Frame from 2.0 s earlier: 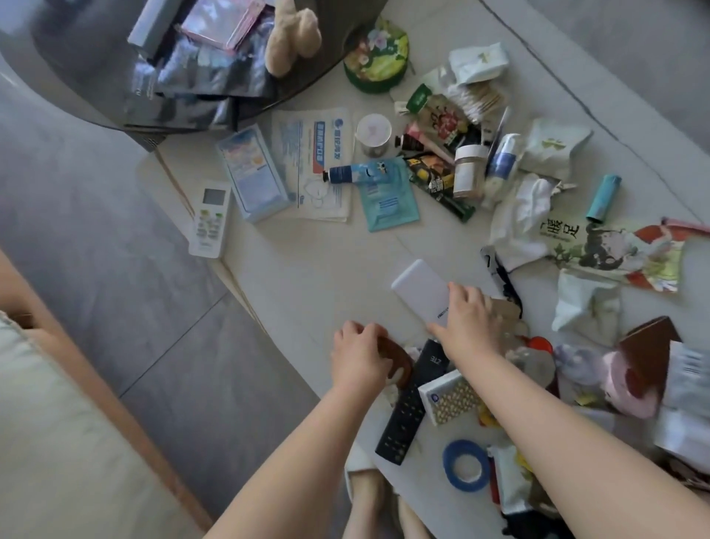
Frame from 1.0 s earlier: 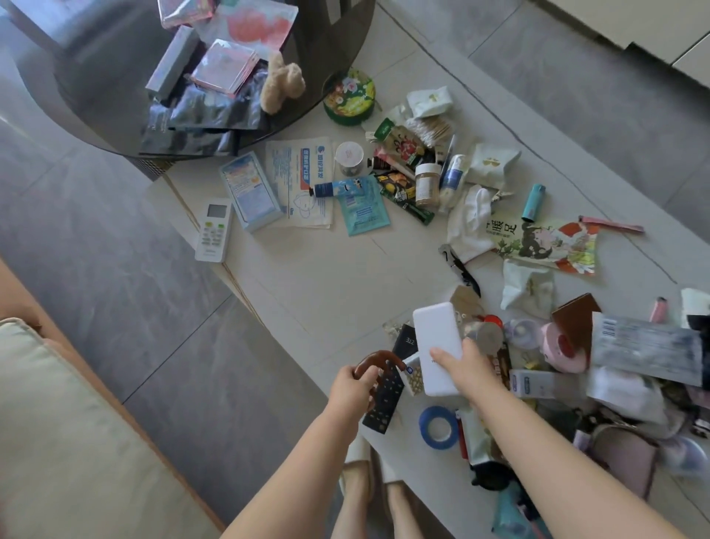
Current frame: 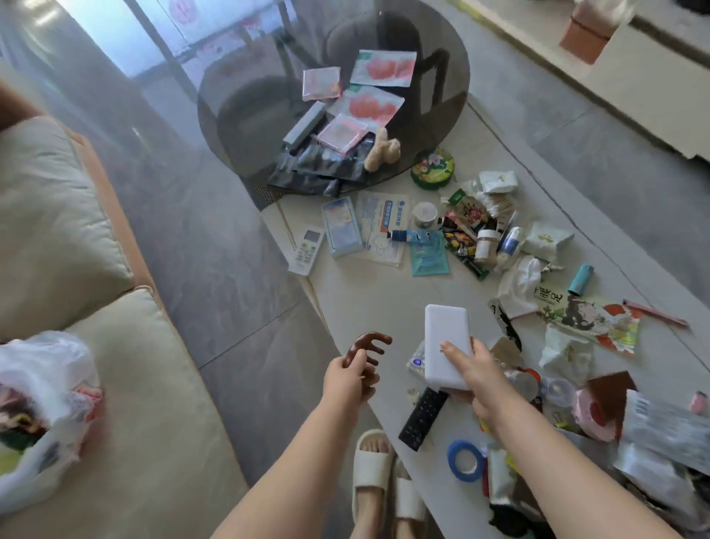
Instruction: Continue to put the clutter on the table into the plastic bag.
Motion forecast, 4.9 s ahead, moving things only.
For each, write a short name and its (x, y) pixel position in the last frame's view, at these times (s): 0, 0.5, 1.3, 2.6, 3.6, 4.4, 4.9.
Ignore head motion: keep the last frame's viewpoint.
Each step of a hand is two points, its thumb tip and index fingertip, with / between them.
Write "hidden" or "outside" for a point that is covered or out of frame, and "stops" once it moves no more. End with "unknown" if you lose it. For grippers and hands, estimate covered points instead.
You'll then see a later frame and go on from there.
brown wooden massage comb: (367, 347) (144, 377) outside outside hidden hidden hidden
white power bank: (448, 346) (297, 315) (17, 395) (22, 391) stops
patterned playing card box: (419, 359) (285, 357) (27, 417) (43, 389) stops
black remote control: (426, 411) (426, 411) (426, 411) (426, 411) (426, 411) (436, 393) (426, 383)
left hand: (361, 354)/(369, 363) (166, 369)/(180, 376) outside outside (365, 441)/(357, 425) (456, 436)/(449, 432) (440, 403)/(428, 378)
right hand: (440, 342)/(448, 338) (271, 326)/(272, 317) outside outside (444, 450)/(457, 409) (542, 468)/(548, 451) (506, 379)/(526, 355)

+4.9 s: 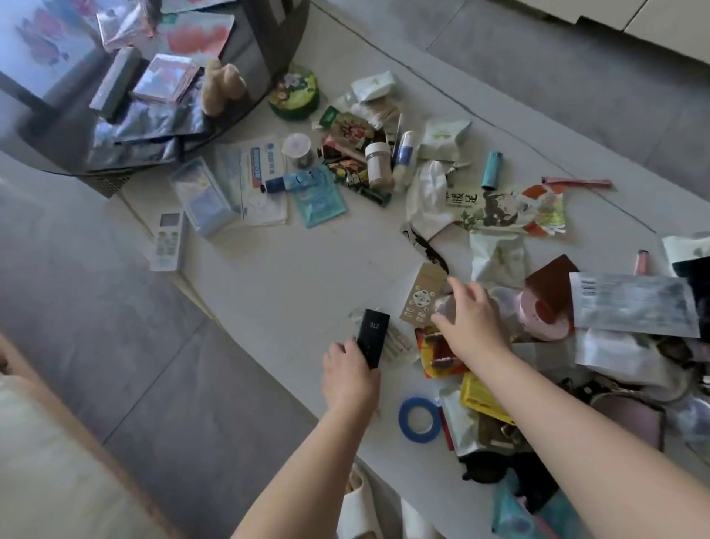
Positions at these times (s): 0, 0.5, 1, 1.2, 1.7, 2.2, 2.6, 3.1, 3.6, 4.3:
black remote control: (369, 345) (370, 323) (425, 275) (418, 282) (367, 349) hidden hidden hidden outside outside
small brown cardboard box: (423, 295) (423, 295) (439, 287) (431, 290) (379, 324) outside hidden hidden outside outside
small clear jar: (448, 308) (455, 305) (477, 314) (480, 312) (454, 310) outside hidden hidden outside outside
left hand: (372, 364)/(354, 340) (385, 339)/(362, 314) (438, 302)/(408, 283) (426, 310)/(401, 293) (398, 313)/(378, 328) outside unknown
right hand: (435, 310)/(451, 273) (448, 310)/(459, 283) (464, 323)/(475, 287) (467, 320)/(481, 284) (428, 320)/(444, 276) outside/(87, 371) unknown

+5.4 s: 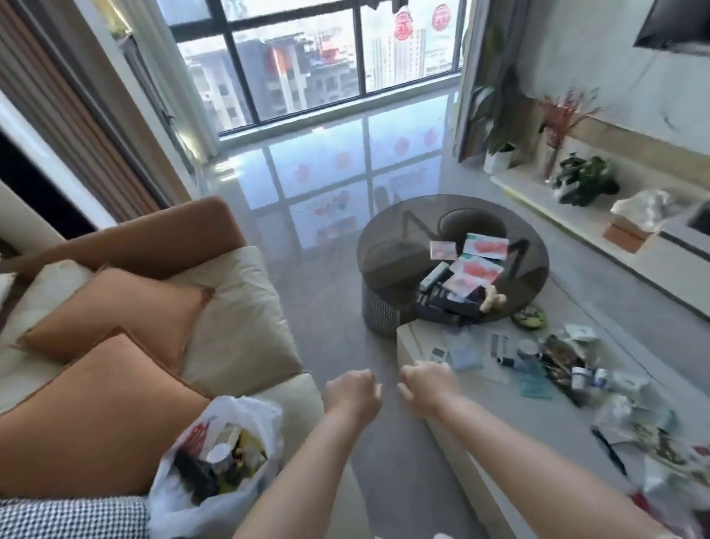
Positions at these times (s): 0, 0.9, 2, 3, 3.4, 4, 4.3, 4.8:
black-framed glasses: hidden hidden outside outside outside (476, 407) (354, 391) (225, 415)
pink zip pouch: hidden hidden outside outside outside (476, 398) (393, 379) (289, 393)
left hand: (381, 381)/(369, 382) outside outside outside outside (496, 421)/(485, 422) (366, 401)/(363, 405) (236, 430)/(238, 421)
right hand: (398, 378)/(403, 375) outside outside outside outside (565, 429)/(560, 422) (431, 389)/(427, 379) (285, 368)/(284, 369)

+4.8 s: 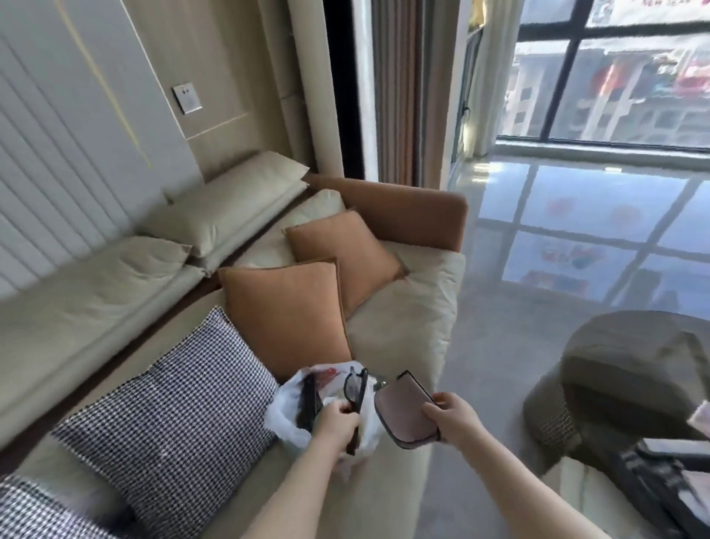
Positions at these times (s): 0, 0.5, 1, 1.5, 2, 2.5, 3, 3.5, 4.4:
black-framed glasses: (356, 400) (307, 383) (307, 393) (310, 394) hidden hidden hidden hidden hidden
pink zip pouch: (406, 410) (355, 411) (359, 427) (366, 421) (366, 421) (366, 421) (366, 421) (366, 421) hidden
white plastic bag: (322, 413) (322, 413) (322, 413) (333, 423) (337, 416) (348, 427) (349, 418) (343, 416) (334, 385)
left hand: (356, 423)/(362, 418) (312, 407)/(309, 398) (308, 411)/(302, 401) (288, 398)/(283, 386) (279, 382)/(281, 391) (277, 387)/(282, 389) (286, 383)/(279, 367) (350, 383)/(350, 373) outside
right hand: (426, 408)/(424, 407) (360, 372)/(361, 373) (355, 384)/(351, 389) (355, 390)/(368, 370) (359, 373)/(367, 366) (386, 377)/(385, 368) (407, 375)/(396, 354) (401, 385)/(402, 369) outside

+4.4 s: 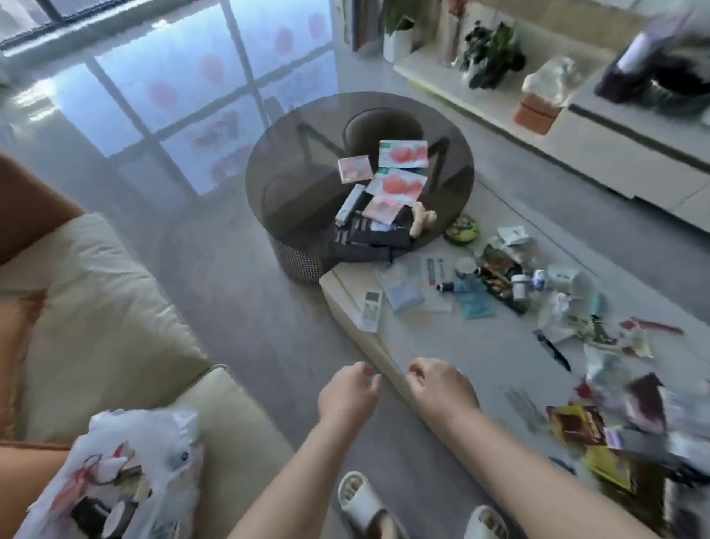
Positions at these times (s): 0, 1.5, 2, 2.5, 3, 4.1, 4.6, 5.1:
blue tape roll: hidden (560, 462) (582, 417) (578, 420) (549, 407) (83, 506) (98, 465) (95, 445)
clear-wrapped stick packets: (526, 408) (526, 408) (534, 411) (528, 407) (495, 386) (38, 532) (63, 487) (84, 474)
small silver sachet: hidden (520, 422) (512, 414) (503, 404) (492, 392) outside (47, 520) (65, 500)
left hand: (377, 371)/(373, 370) (515, 429)/(509, 430) (519, 402)/(524, 393) (521, 410)/(508, 404) (503, 401)/(498, 402) (55, 530)/(73, 523) (89, 484)/(94, 474) (119, 488)/(121, 475)
right hand: (410, 369)/(409, 367) (554, 451)/(551, 446) (582, 415)/(582, 405) (576, 417)/(578, 411) (544, 402)/(543, 394) (85, 497)/(98, 483) (121, 475)/(120, 462) (147, 467)/(150, 455)

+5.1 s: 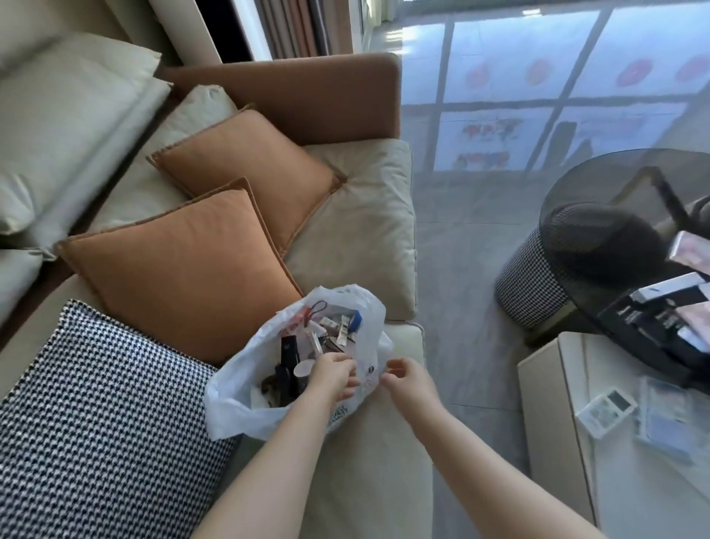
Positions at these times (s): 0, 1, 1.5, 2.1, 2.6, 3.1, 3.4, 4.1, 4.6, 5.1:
slim white carton: outside outside outside outside outside outside outside outside (392, 430) (290, 350)
dark green round pouch: outside outside outside outside outside outside outside outside (448, 446) (322, 355)
small white tube: outside outside outside outside outside outside outside outside (491, 450) (346, 349)
left hand: (350, 366)/(350, 357) outside outside outside outside outside outside outside (381, 455)/(393, 450) (282, 352)/(283, 359)
right hand: (383, 375)/(384, 365) outside outside outside outside outside outside outside (485, 440)/(469, 437) (340, 341)/(335, 348)

